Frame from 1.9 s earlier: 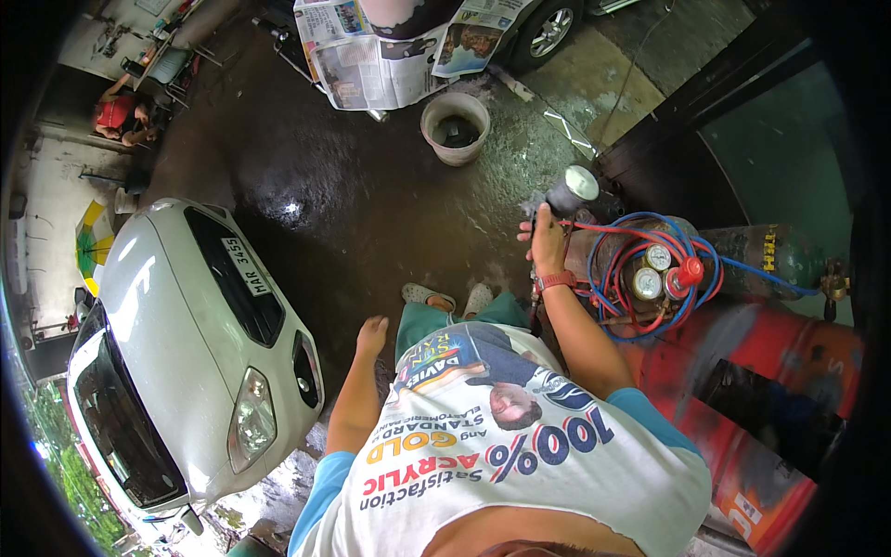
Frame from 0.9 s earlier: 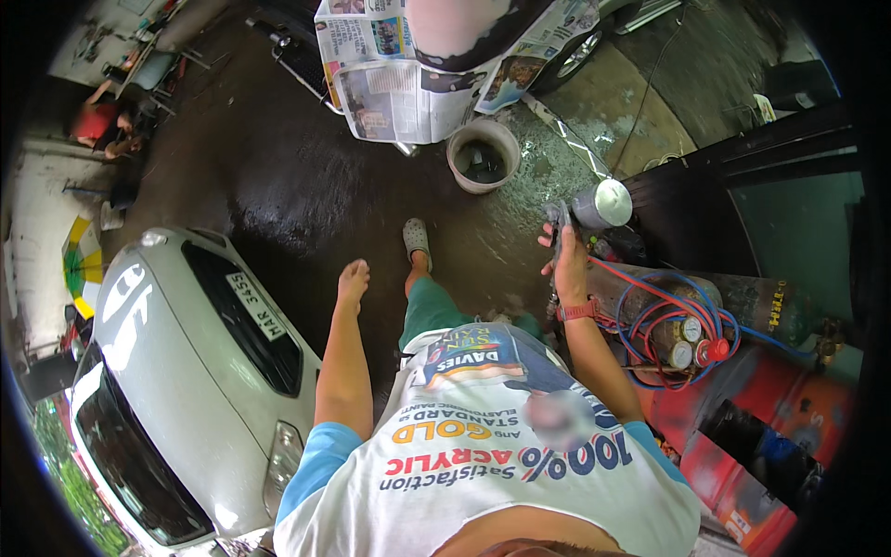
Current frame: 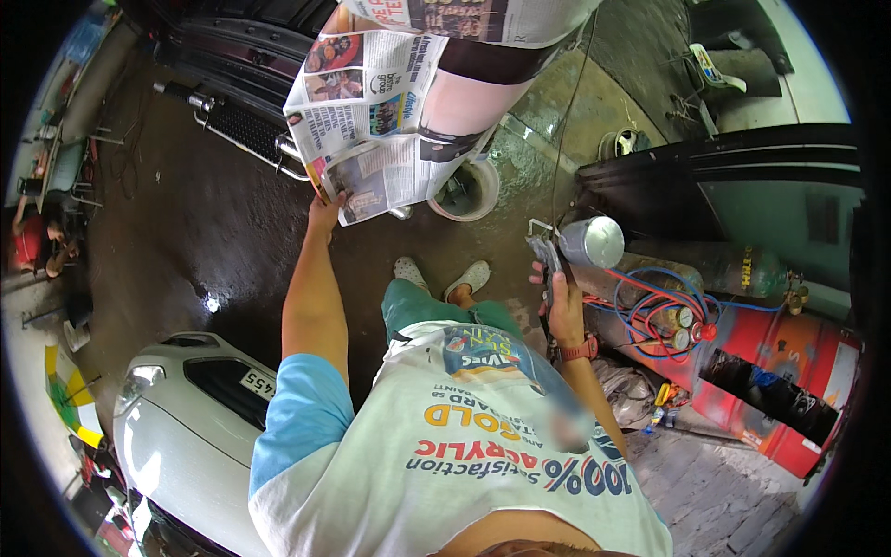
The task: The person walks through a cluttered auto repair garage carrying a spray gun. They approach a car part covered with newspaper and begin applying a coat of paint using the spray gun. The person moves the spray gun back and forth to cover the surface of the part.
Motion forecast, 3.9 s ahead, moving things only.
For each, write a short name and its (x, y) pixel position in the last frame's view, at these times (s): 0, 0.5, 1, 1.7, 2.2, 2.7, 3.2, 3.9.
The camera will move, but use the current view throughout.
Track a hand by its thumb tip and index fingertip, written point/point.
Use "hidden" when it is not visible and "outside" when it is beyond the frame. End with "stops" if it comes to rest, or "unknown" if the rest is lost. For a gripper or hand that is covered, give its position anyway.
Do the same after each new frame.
metal spray gun with paint cup: (572, 248) (513, 198) (468, 180) (465, 173) (456, 171) (469, 168) (463, 165) (459, 168)
left hand: (345, 194)/(332, 185) (360, 221)/(357, 221) (371, 225)/(369, 224) stops
right hand: (559, 273)/(551, 253) (501, 225)/(496, 205) (452, 208)/(446, 198) (447, 193)/(445, 188) (443, 197)/(440, 188) (450, 192)/(451, 185) (444, 191)/(445, 187) (441, 196)/(441, 193)

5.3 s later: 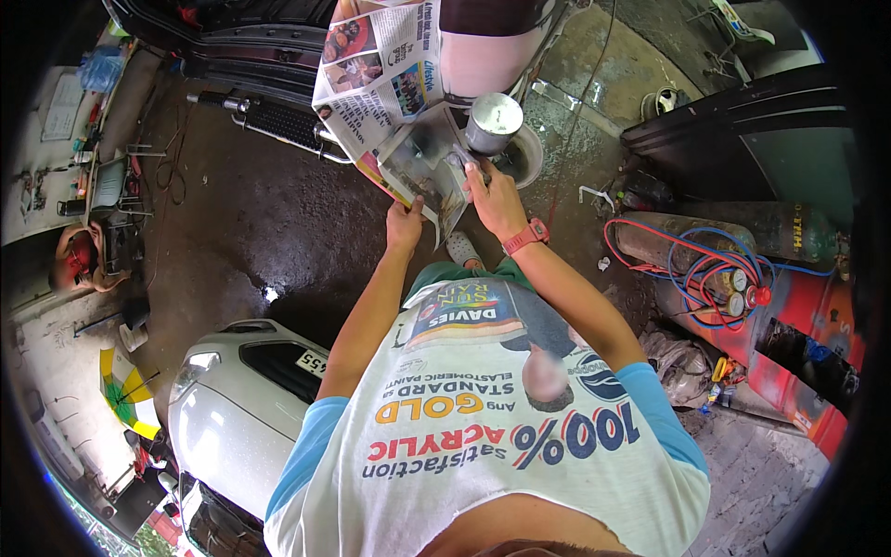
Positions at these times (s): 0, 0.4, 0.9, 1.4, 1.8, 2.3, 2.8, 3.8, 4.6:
metal spray gun with paint cup: (483, 138) (507, 138) (483, 122) (476, 110) (484, 109) (471, 111) (486, 125) (494, 123) (496, 133)
right hand: (471, 168)/(468, 167) (487, 164)/(489, 159) (465, 150)/(466, 150) (459, 139)/(456, 142) (465, 136)/(468, 132) (457, 142)/(453, 149) (471, 151)/(472, 155) (480, 146)/(480, 151) (479, 163)/(479, 164)

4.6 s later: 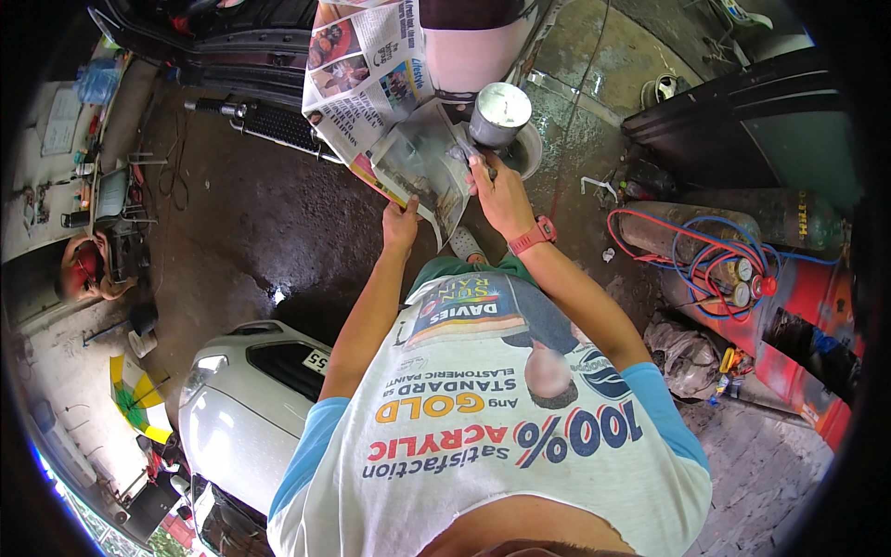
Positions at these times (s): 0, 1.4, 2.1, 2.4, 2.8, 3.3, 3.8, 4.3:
metal spray gun with paint cup: (489, 130) (477, 123) (534, 156) (548, 144) (529, 132) (524, 117) (539, 119) (523, 102)
right hand: (473, 160)/(473, 161) (465, 150)/(468, 145) (523, 190)/(513, 174) (527, 173)/(524, 148) (506, 158)/(495, 168) (503, 147)/(493, 156) (516, 149)/(503, 161) (503, 135)/(493, 150)

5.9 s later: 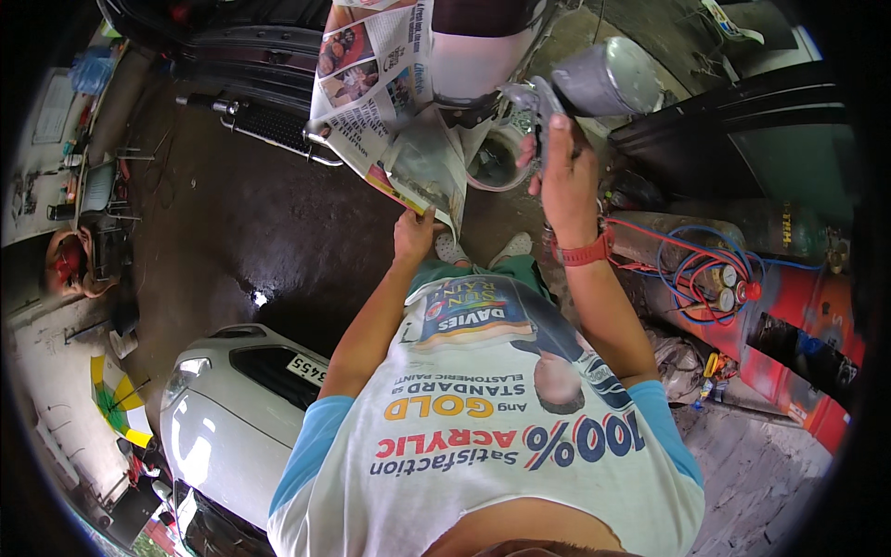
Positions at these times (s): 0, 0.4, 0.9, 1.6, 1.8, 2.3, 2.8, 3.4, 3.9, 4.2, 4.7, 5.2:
metal spray gun with paint cup: (574, 91) (556, 69) (581, 79) (595, 78) (616, 80) (587, 102) (531, 94) (540, 115) (504, 79) (479, 84) (465, 98) (500, 86)
right hand: (556, 117)/(531, 135) (544, 95)/(516, 108) (566, 100)/(533, 108) (590, 94)/(549, 106) (616, 94)/(575, 102) (575, 126)/(552, 139) (518, 130)/(508, 138) (523, 149)/(518, 147) (472, 128)/(489, 102) (456, 130)/(473, 106) (449, 136)/(467, 119) (479, 129)/(492, 108)

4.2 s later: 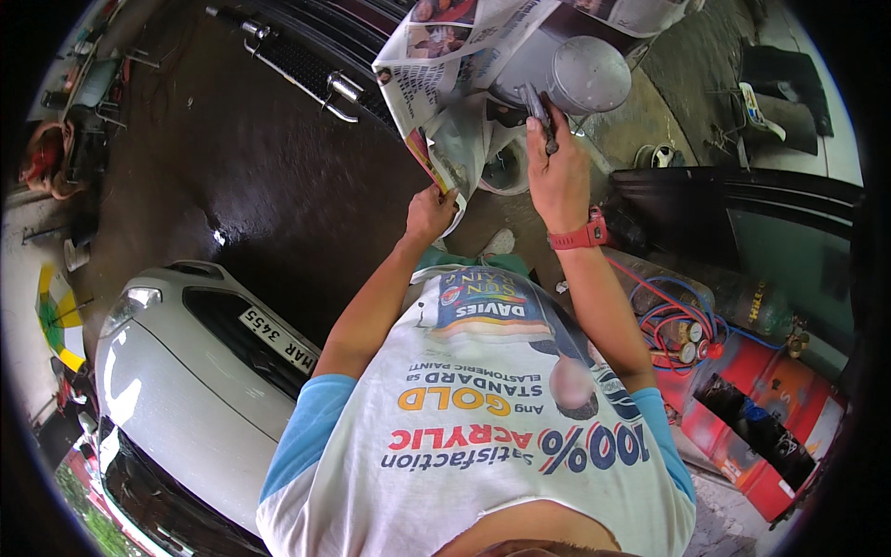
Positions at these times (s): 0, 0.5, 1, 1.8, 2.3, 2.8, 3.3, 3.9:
metal spray gun with paint cup: (562, 89) (531, 96) (579, 99) (578, 119) (578, 155) (566, 150) (586, 161) (617, 155)
newspaper masking sheet: (439, 103) (440, 98) (445, 101) (442, 104) (436, 105) (433, 106) (425, 99) (418, 97)
right hand: (528, 123)/(545, 107) (504, 126)/(521, 116) (547, 130)/(559, 115) (553, 145)/(550, 135) (549, 169)/(552, 159) (540, 170)/(544, 157) (569, 183)/(556, 179) (601, 178)/(590, 171)

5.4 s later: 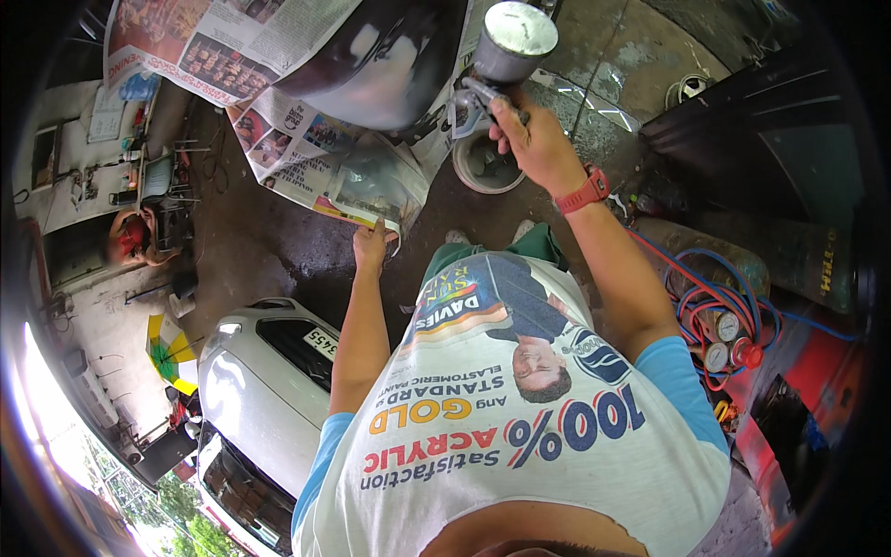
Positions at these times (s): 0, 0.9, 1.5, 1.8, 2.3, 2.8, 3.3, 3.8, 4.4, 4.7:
metal spray gun with paint cup: (496, 68) (489, 47) (519, 5) (481, 34) outside (449, 32) outside (428, 2) outside outside
right hand: (494, 104)/(489, 107) (500, 81)/(486, 90) (514, 30)/(507, 52) (490, 58)/(475, 76) (505, 10)/(497, 30) (449, 69)/(447, 86) (480, 10)/(470, 34) (436, 21)/(430, 41) outside outside/(416, 19)

